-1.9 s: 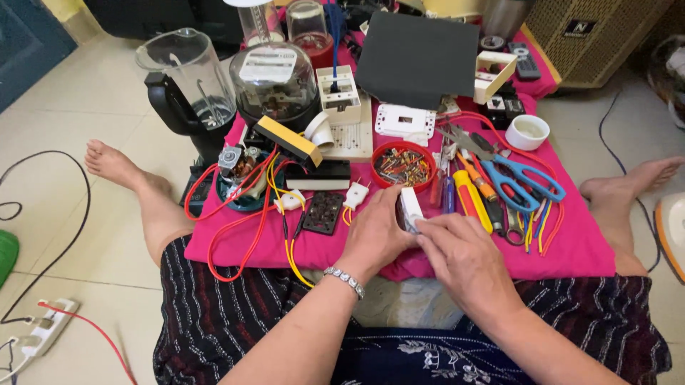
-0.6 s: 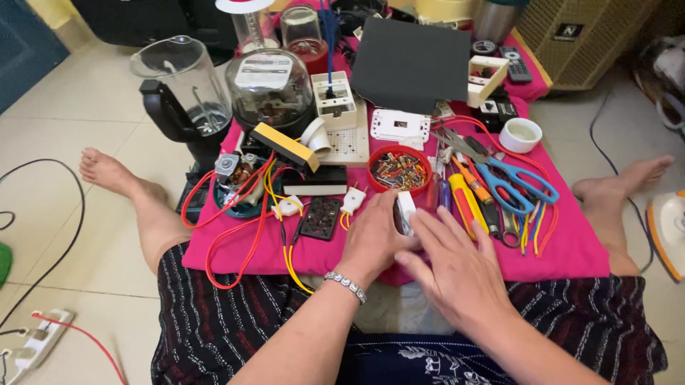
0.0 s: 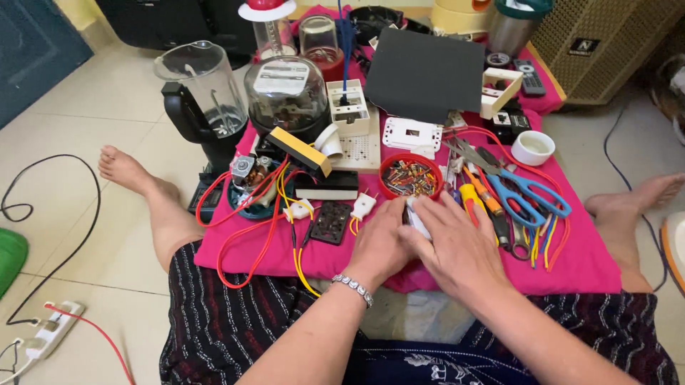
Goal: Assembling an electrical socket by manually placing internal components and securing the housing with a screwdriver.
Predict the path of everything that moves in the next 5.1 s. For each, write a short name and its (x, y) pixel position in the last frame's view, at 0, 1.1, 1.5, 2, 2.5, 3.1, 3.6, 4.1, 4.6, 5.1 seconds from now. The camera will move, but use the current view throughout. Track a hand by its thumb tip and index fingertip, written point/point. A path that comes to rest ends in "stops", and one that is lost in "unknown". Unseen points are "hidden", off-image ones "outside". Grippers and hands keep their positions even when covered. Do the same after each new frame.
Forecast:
white electrical socket: (415, 219) (410, 214) (409, 210) (409, 214) (413, 218) (406, 211) (396, 190) (390, 189) (399, 205) (406, 207)
small grey wipe: hidden (452, 195) (430, 211) (449, 211) (457, 225) (443, 218) (426, 218) (425, 216) (445, 204) (430, 212)
left hand: (417, 240)/(409, 203) (443, 237)/(409, 195) (434, 234)/(405, 180) (431, 236)/(400, 185) (437, 244)/(406, 194) (431, 231)/(428, 207) (423, 220)/(426, 211) (418, 216)/(420, 208) (423, 235)/(418, 184) (424, 239)/(398, 174)
right hand: (404, 231)/(415, 206) (457, 192)/(454, 182) (430, 209)/(430, 202) (449, 203)/(451, 199) (455, 217)/(459, 216) (445, 228)/(444, 201) (441, 215)/(426, 221) (430, 225)/(438, 215) (452, 202)/(452, 195) (423, 208)/(423, 206)

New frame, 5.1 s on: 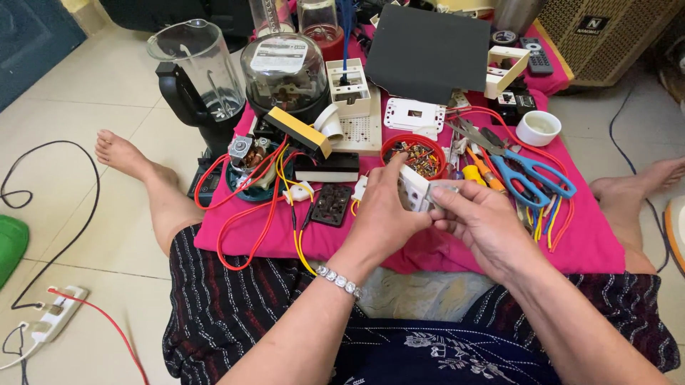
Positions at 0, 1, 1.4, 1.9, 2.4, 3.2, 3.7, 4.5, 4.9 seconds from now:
white electrical socket: (414, 188) (419, 186) (421, 184) (428, 185) (422, 184) (418, 184) (426, 193) stops
small grey wipe: (439, 194) (442, 193) (443, 190) (446, 183) (440, 189) hidden hidden (453, 178) (438, 179)
left hand: (432, 221)/(406, 154) (435, 216)/(408, 156) (436, 210)/(411, 149) (435, 217)/(421, 144) (429, 219)/(419, 143) (427, 218)/(413, 154) (445, 225)/(419, 168) (451, 218)/(415, 171) (457, 208)/(425, 176)
right hand: (431, 189)/(431, 187) (438, 183)/(443, 184) (439, 179)/(444, 179) (440, 175)/(443, 174) (427, 183)/(433, 182) (422, 191)/(428, 189) (428, 180)/(433, 181) (434, 178)/(444, 177) (441, 160)/(444, 166)

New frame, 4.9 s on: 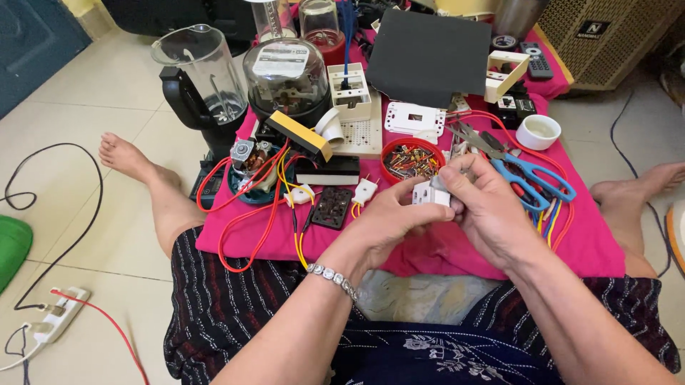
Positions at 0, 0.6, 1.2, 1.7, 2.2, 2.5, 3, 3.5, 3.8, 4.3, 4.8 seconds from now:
white electrical socket: (430, 196) (428, 193) (393, 172) (360, 177) (386, 190) (409, 193) (415, 179) (413, 173) (409, 176) (422, 214) (406, 208)
small grey wipe: (440, 183) (452, 179) (457, 228) (457, 228) (459, 198) (464, 139) (476, 144) (444, 149) stops
left hand: (459, 212)/(427, 179) (455, 216)/(418, 180) (371, 155)/(397, 151) (333, 160)/(373, 168) (386, 169)/(394, 185) (398, 155)/(417, 194) (404, 185)/(414, 189) (396, 179)/(410, 185) (399, 185)/(408, 187) (409, 215)/(397, 185) (403, 218)/(386, 188)
right hand: (442, 163)/(446, 169) (452, 158)/(454, 168) (466, 186)/(457, 191) (467, 210)/(476, 217) (469, 200)/(473, 194) (467, 157)/(468, 142) (507, 149)/(506, 166) (456, 155)/(452, 139) (477, 164)/(479, 173) (462, 187)/(462, 193) (457, 183)/(462, 177)

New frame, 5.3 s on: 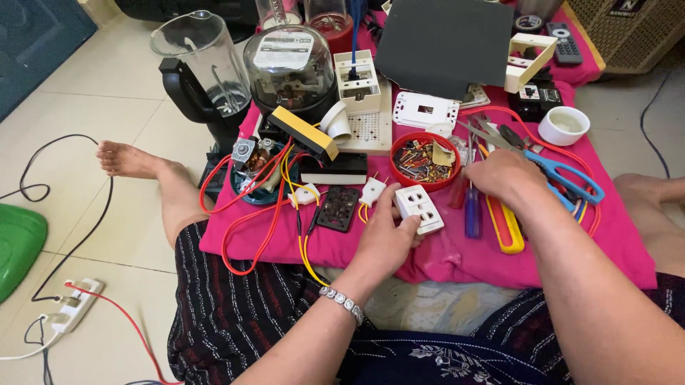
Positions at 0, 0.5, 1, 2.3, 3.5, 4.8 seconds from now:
blue-handled screwdriver: (472, 203) (479, 212) (486, 187) (470, 260) (470, 251) (465, 246)
left hand: (413, 220)/(396, 187) (417, 220)/(400, 190) (433, 235)/(393, 182) (427, 245)/(402, 193) (435, 239)/(408, 194) (435, 236)/(408, 193)
right hand: (475, 169)/(498, 173) (479, 176)/(504, 178) (507, 199)/(493, 196) (524, 276)/(484, 260) (511, 279)/(481, 257) (508, 289)/(489, 251)

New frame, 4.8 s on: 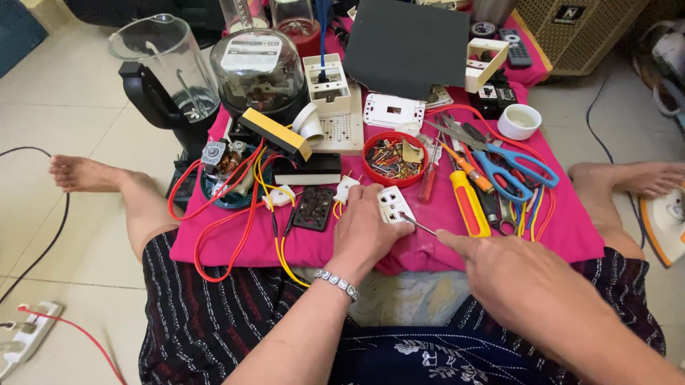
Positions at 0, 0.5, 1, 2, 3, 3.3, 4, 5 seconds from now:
white electrical socket: (395, 206) (394, 206) (395, 207) (401, 225) (403, 221) stops
left hand: (407, 230)/(380, 190) (408, 231)/(379, 191) (408, 231)/(378, 191) (417, 242)/(378, 215) (413, 238)/(391, 209) (411, 234)/(389, 208) stops
right hand: (476, 275)/(458, 241) (478, 274)/(454, 234) (479, 269)/(462, 242) (484, 275)/(458, 256) (476, 265)/(451, 244) (465, 277)/(445, 244) (466, 276)/(440, 242) (471, 262)/(447, 243)

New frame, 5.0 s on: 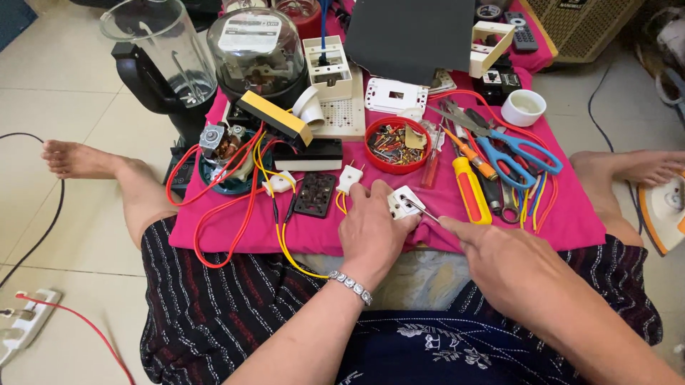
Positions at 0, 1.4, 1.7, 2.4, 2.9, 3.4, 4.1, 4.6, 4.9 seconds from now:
right hand: (473, 248)/(448, 229) (471, 248)/(445, 225) (471, 251)/(446, 224) (473, 244)/(449, 222) (482, 239)/(454, 223) (483, 241)/(455, 216) (483, 234)/(452, 217) (488, 244)/(461, 214) (479, 251)/(454, 223)

